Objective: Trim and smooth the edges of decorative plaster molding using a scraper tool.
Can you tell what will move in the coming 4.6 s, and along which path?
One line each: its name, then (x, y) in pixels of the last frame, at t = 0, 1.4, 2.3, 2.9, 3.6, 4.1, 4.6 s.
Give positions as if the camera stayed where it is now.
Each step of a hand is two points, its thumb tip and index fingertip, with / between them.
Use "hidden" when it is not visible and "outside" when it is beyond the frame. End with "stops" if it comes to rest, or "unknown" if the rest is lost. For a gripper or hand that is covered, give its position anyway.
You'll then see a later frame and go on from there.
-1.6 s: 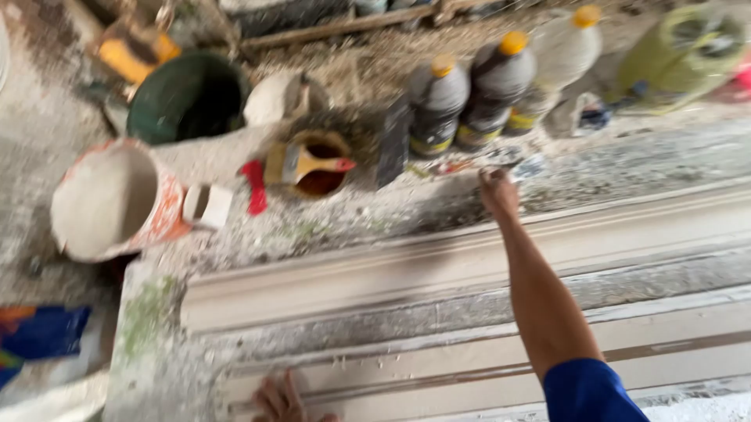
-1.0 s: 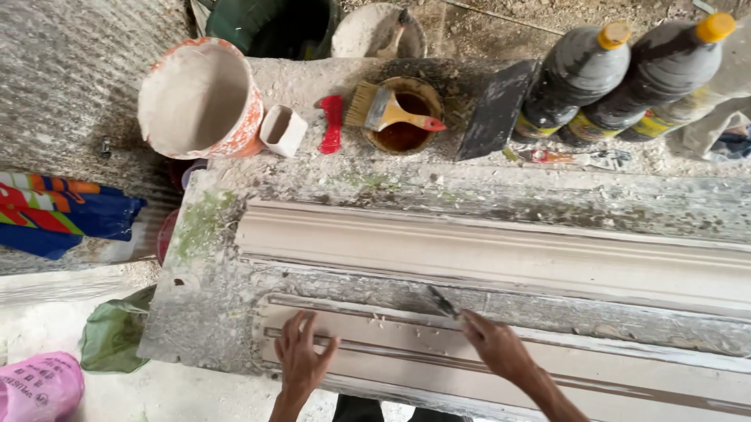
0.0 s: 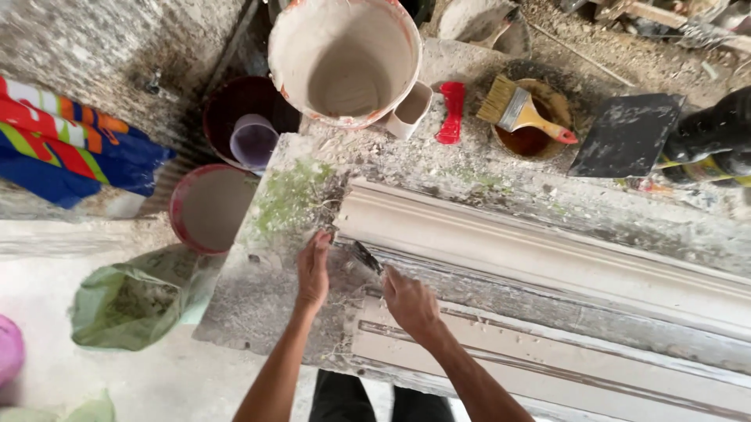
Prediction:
metal scraper: (370, 260) (512, 297) (382, 276) (392, 265) (591, 320) (669, 340) (742, 350)
left hand: (322, 240)/(324, 226) (334, 266)/(330, 251) (344, 267)/(339, 254) (336, 273)/(336, 258) (441, 259)/(434, 218) (422, 261)/(426, 221) (546, 279)/(550, 237)
right hand: (395, 280)/(395, 267) (532, 315)/(511, 298) (407, 281)/(396, 272) (422, 284)/(401, 270) (580, 334)/(581, 326) (655, 343)/(650, 340) (727, 359)/(719, 354)

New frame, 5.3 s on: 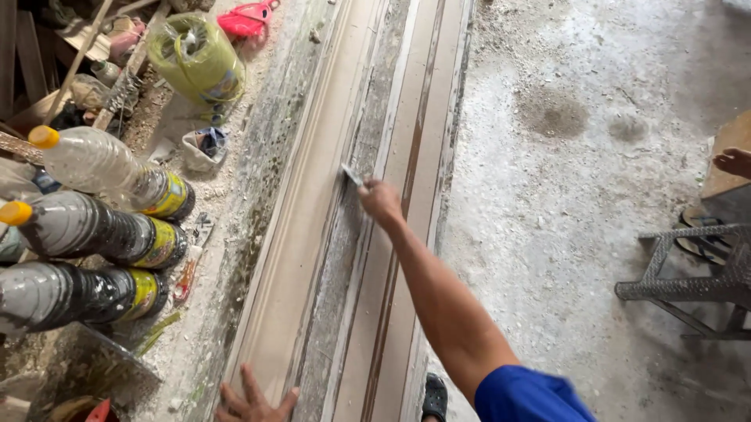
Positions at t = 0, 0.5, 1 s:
metal scraper: (354, 178) (345, 250) (351, 155)
left hand: (294, 391)/(243, 365) (307, 360)/(260, 342) (321, 285)/(277, 266)
right hand: (363, 194)/(361, 191) (352, 269)/(354, 259) (366, 157)/(367, 165)

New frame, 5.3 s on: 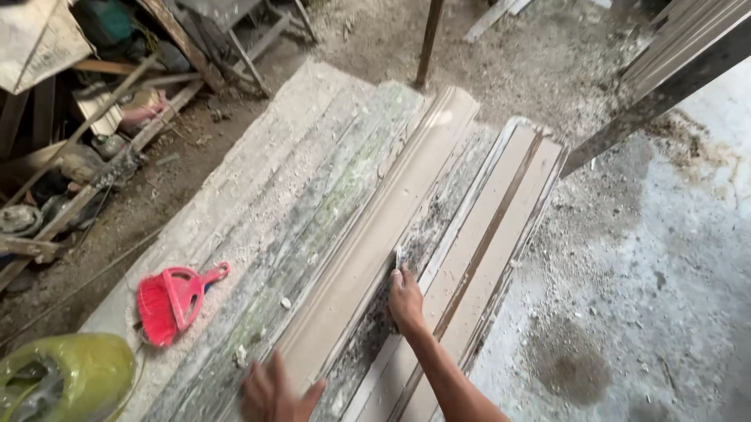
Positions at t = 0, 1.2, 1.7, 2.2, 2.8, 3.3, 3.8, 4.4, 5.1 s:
metal scraper: (398, 260) (395, 224) (402, 211) (412, 250) (414, 248) (436, 232) (441, 203) (435, 182) (416, 225)
left hand: (321, 385)/(274, 353) (319, 372)/(284, 326) (316, 372)/(281, 326) (321, 370)/(286, 322) (321, 370)/(286, 323) (321, 374)/(285, 326) (321, 373)/(285, 325) (323, 369)/(287, 323) (325, 365)/(292, 321)
right hand: (396, 272)/(404, 263) (391, 228)/(381, 232) (401, 210)/(392, 215) (417, 251)/(410, 255) (417, 259)/(407, 264) (426, 248)/(422, 247) (427, 229)/(443, 222) (428, 198)/(438, 197) (420, 233)/(431, 233)

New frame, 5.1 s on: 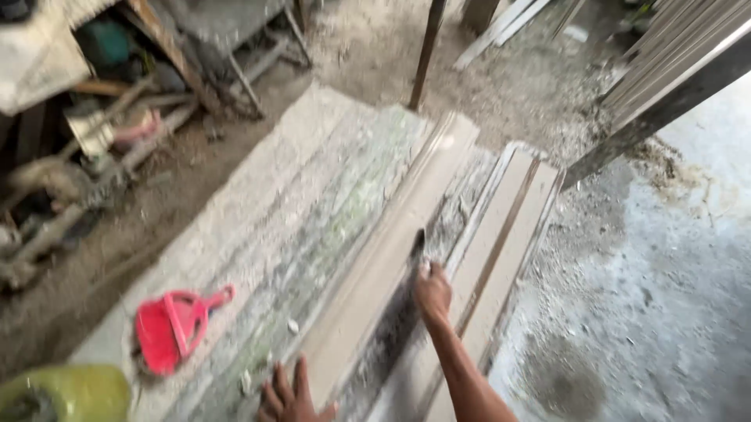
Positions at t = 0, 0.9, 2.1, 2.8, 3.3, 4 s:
metal scraper: (421, 251) (444, 225) (442, 212) (447, 202) (465, 169) (472, 166)
left hand: (333, 397)/(299, 352) (335, 401)/(298, 354) (376, 334)/(332, 302) (378, 330)/(330, 298) (381, 336)/(333, 304) (384, 327)/(337, 299)
right hand: (426, 260)/(436, 258) (442, 237)/(434, 237) (444, 229)/(451, 223) (449, 212)/(451, 215) (466, 176)/(473, 178) (475, 173)/(466, 183)

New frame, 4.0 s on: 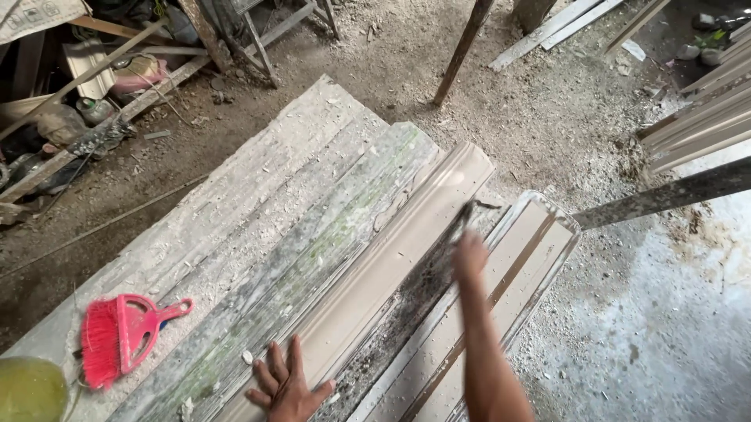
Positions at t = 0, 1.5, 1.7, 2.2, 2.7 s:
metal scraper: (466, 222) (473, 212) (455, 239) (450, 269) (476, 234)
right hand: (467, 232)/(456, 239) (475, 219)/(464, 216) (453, 245)/(445, 246) (456, 271)/(445, 277) (479, 244)/(465, 239)

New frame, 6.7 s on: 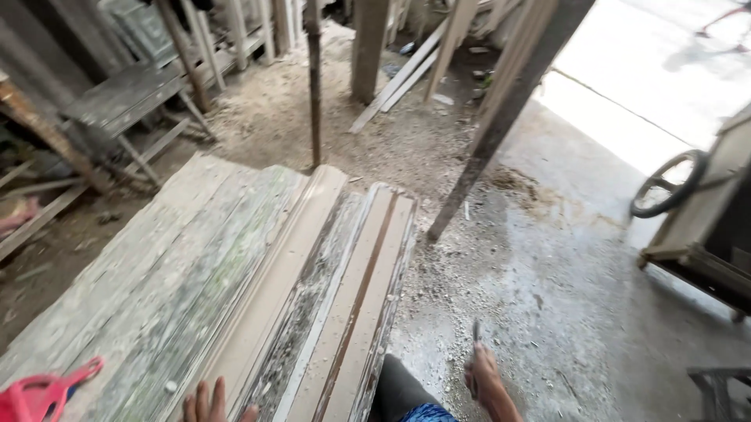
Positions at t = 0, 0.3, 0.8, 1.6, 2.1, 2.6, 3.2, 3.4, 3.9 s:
metal scraper: (476, 338) (335, 285) (332, 230) (370, 171) (339, 199) (330, 192) (237, 334) (250, 280) (244, 267)
left hand: (251, 405)/(219, 378) (249, 406)/(202, 394) (268, 401)/(216, 397) (265, 370)/(218, 380) (276, 331)/(241, 347) (297, 305)/(266, 314) (235, 354)/(235, 336) (237, 301)/(247, 289) (232, 292)/(239, 282)
right hand: (477, 345)/(473, 353) (335, 293)/(337, 287) (322, 244)/(329, 242) (366, 165)/(368, 182) (340, 201)/(348, 209) (335, 201)/(340, 214) (341, 258)/(343, 255) (339, 269)/(343, 268) (338, 271)/(339, 272)

